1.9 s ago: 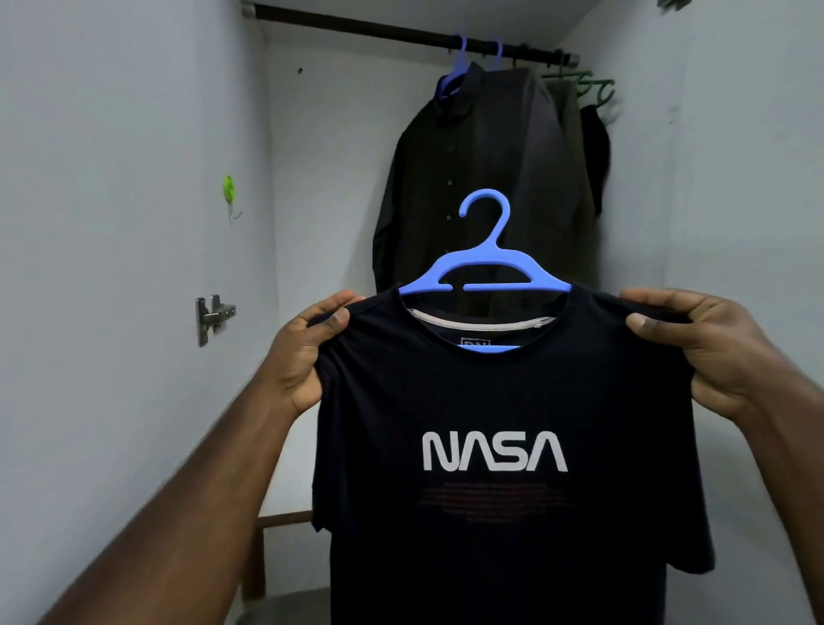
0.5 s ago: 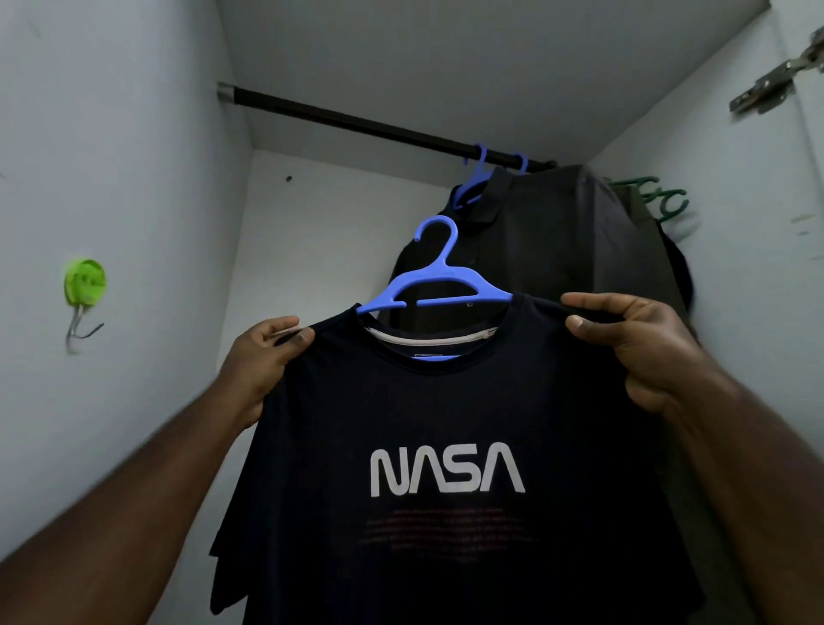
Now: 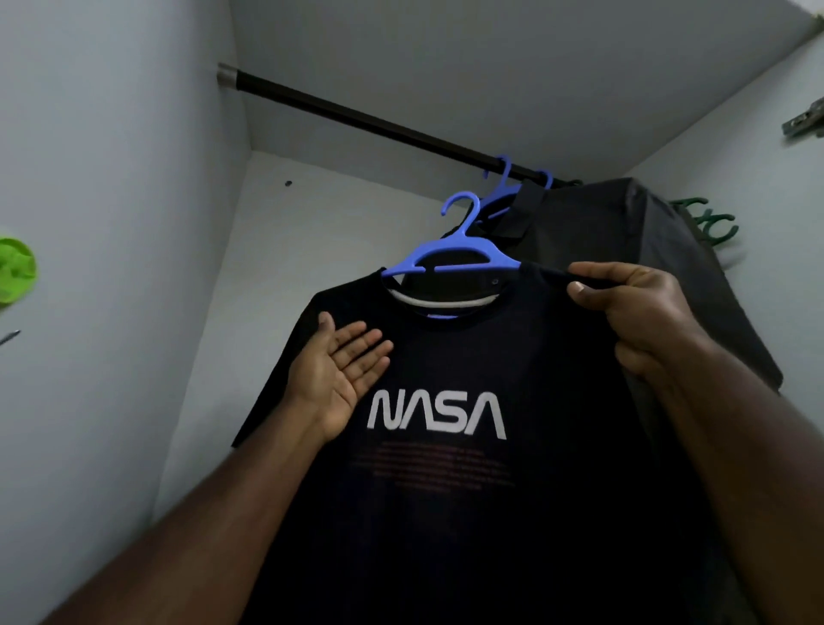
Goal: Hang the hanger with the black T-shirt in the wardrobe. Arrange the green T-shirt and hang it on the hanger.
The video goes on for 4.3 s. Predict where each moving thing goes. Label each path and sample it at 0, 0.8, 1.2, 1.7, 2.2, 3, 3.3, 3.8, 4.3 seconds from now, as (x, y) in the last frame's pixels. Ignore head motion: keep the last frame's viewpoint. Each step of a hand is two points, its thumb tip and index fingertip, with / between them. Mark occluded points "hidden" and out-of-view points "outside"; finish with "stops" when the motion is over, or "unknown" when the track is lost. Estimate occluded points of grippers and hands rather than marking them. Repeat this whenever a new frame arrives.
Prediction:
black NASA T-shirt: (444, 457) (463, 359) (465, 365) (475, 395) (474, 423) (474, 423) (474, 423) (474, 423) hidden
blue plastic hanger: (456, 245) (467, 178) (465, 189) (472, 186) (472, 186) (472, 186) (472, 186) (472, 186) hidden
left hand: (330, 315)/(367, 328) (396, 261)/(428, 280) (401, 264)/(434, 283) (420, 317)/(443, 325) (456, 314)/(492, 330) (576, 347)/(626, 371) outside unknown
right hand: (563, 286)/(567, 266) (544, 202)/(546, 189) (537, 209)/(545, 196) (576, 279)/(608, 244) (677, 261)/(646, 272) outside/(799, 340) outside unknown

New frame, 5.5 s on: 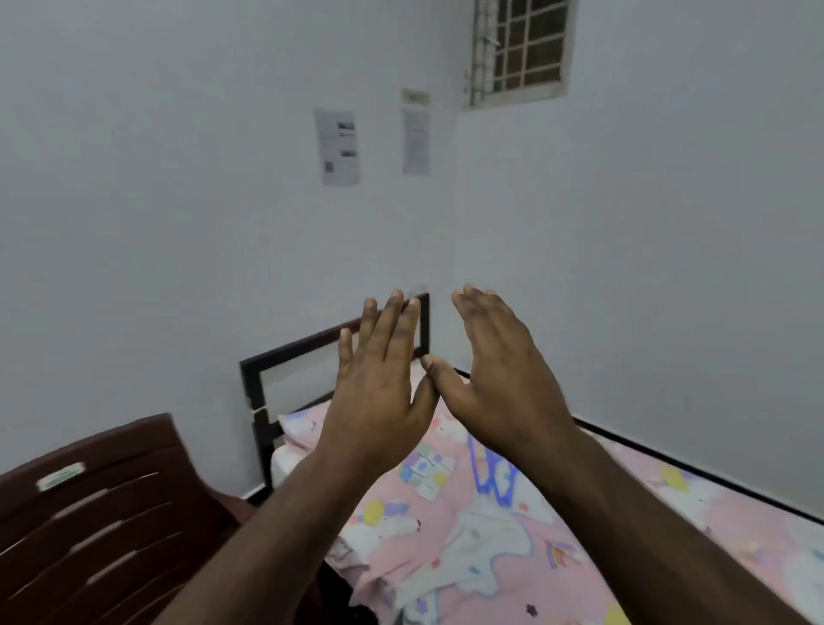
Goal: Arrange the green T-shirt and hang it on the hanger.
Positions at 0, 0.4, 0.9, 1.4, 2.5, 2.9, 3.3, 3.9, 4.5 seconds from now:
green FINISH STRONG T-shirt: hidden outside outside outside outside outside outside (704, 490) (622, 544)
left hand: (429, 365)/(411, 298) (522, 418)/(511, 374) (696, 568)/(698, 516) outside outside outside outside (658, 402)/(667, 400) (585, 505)/(582, 505)
right hand: (430, 355)/(457, 288) (528, 403)/(554, 368) (714, 558)/(746, 528) outside outside outside outside (808, 447)/(808, 439) (696, 581)/(684, 577)

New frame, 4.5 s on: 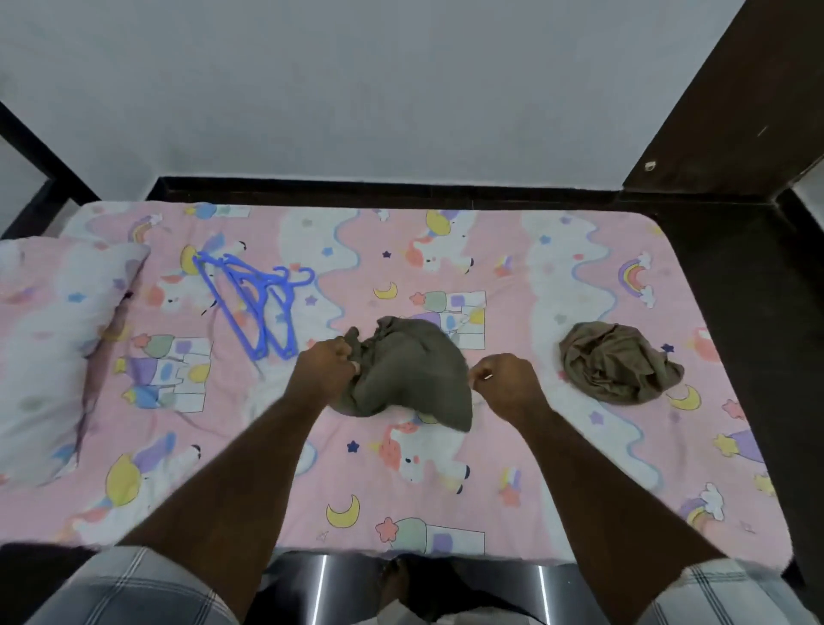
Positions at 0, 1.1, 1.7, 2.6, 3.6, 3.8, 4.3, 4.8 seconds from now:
green FINISH STRONG T-shirt: (406, 371) (398, 370) (374, 348) (381, 228) (382, 332) (390, 335) (397, 339) (411, 343)
left hand: (354, 365)/(352, 360) (369, 365)/(365, 366) (342, 309)/(348, 307) (341, 234)/(346, 229) (360, 358)/(361, 360) (379, 355)/(381, 354) (397, 356)/(400, 354) (422, 328)/(428, 324)
right hand: (478, 384)/(468, 388) (380, 359)/(383, 360) (399, 302)/(399, 298) (419, 239)/(424, 225) (420, 362)/(419, 360) (430, 356)/(431, 356) (451, 350)/(448, 347) (486, 359)/(494, 355)

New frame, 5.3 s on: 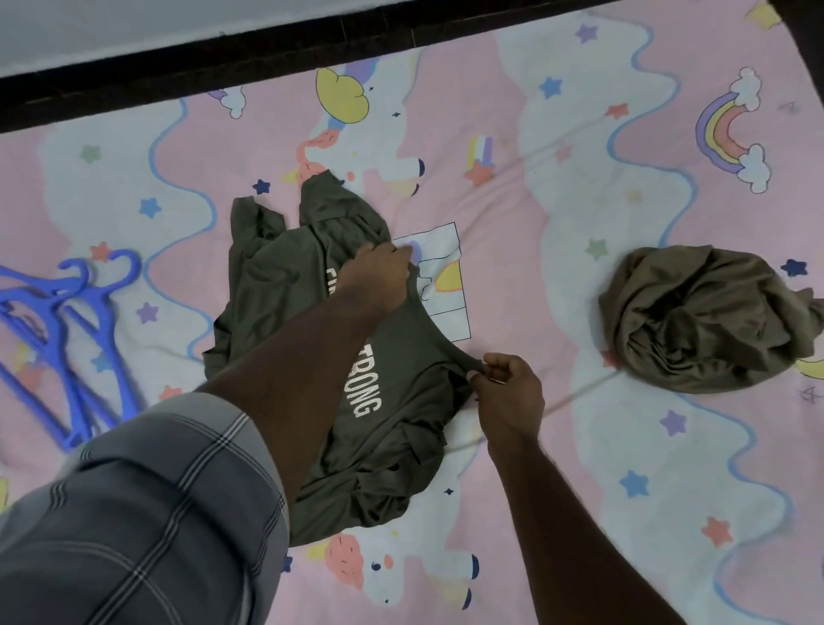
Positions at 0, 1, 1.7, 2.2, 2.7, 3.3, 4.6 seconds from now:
green FINISH STRONG T-shirt: (360, 367) (55, 367) (153, 484) (245, 401) (236, 377) (236, 377) (280, 374)
blue plastic hanger: (90, 322) hidden hidden hidden (86, 322) (111, 274) (270, 167)
left hand: (399, 270)/(402, 258) outside (52, 467)/(49, 477) (150, 383)/(143, 361) (101, 434)/(104, 426) (120, 408)/(123, 400) (266, 346)/(273, 339)
right hand: (473, 375)/(484, 361) outside (315, 416)/(296, 411) (320, 341)/(333, 336) (187, 400)/(184, 388) (133, 358)/(149, 356) (290, 272)/(284, 267)

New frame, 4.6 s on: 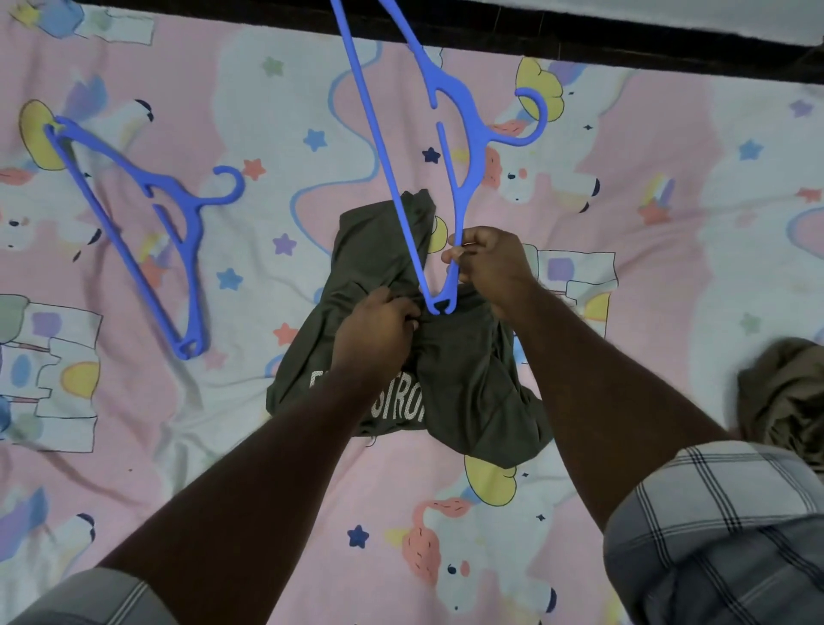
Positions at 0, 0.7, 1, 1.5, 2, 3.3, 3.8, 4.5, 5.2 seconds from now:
green FINISH STRONG T-shirt: (415, 350) (416, 349) (415, 353) (415, 352) (413, 359) (394, 357) (399, 357) (404, 358) (413, 359)
blue plastic hanger: (451, 139) (466, 132) (480, 133) (471, 130) (402, 177) (409, 270) (431, 291) (447, 305) (468, 315)
left hand: (409, 318)/(414, 313) (397, 325)/(405, 317) (413, 333)/(410, 321) (402, 343)/(395, 319) (387, 353)/(376, 333) (358, 306)/(356, 313) (356, 314)/(359, 316) (291, 296)/(295, 299) (324, 261)/(319, 261)
right hand: (456, 252)/(451, 245) (460, 246)/(456, 241) (465, 244)/(460, 236) (456, 245)/(450, 239) (440, 289)/(434, 286) (368, 234)/(364, 229) (394, 273)/(381, 255) (417, 295)/(400, 275) (410, 323)/(371, 308)

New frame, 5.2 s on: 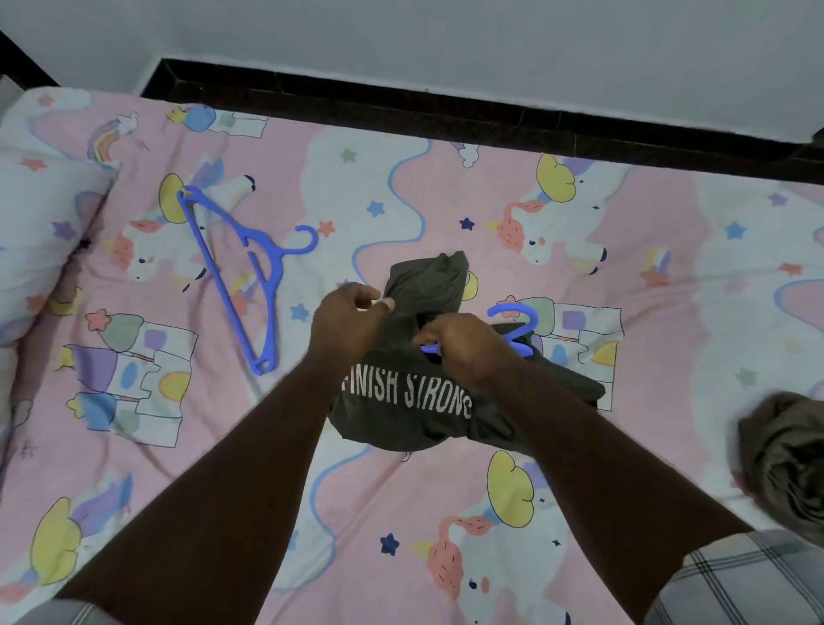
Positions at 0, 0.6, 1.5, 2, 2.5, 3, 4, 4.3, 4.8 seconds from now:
green FINISH STRONG T-shirt: (451, 380) (461, 378) (465, 369) (483, 283) hidden hidden hidden hidden hidden
blue plastic hanger: (496, 348) (473, 318) (470, 302) (550, 60) hidden hidden hidden hidden hidden
left hand: (387, 299)/(382, 299) (428, 334)/(423, 325) (404, 272)/(415, 272) outside unknown
right hand: (449, 352)/(418, 338) (512, 310)/(511, 302) (483, 258)/(485, 254) outside unknown

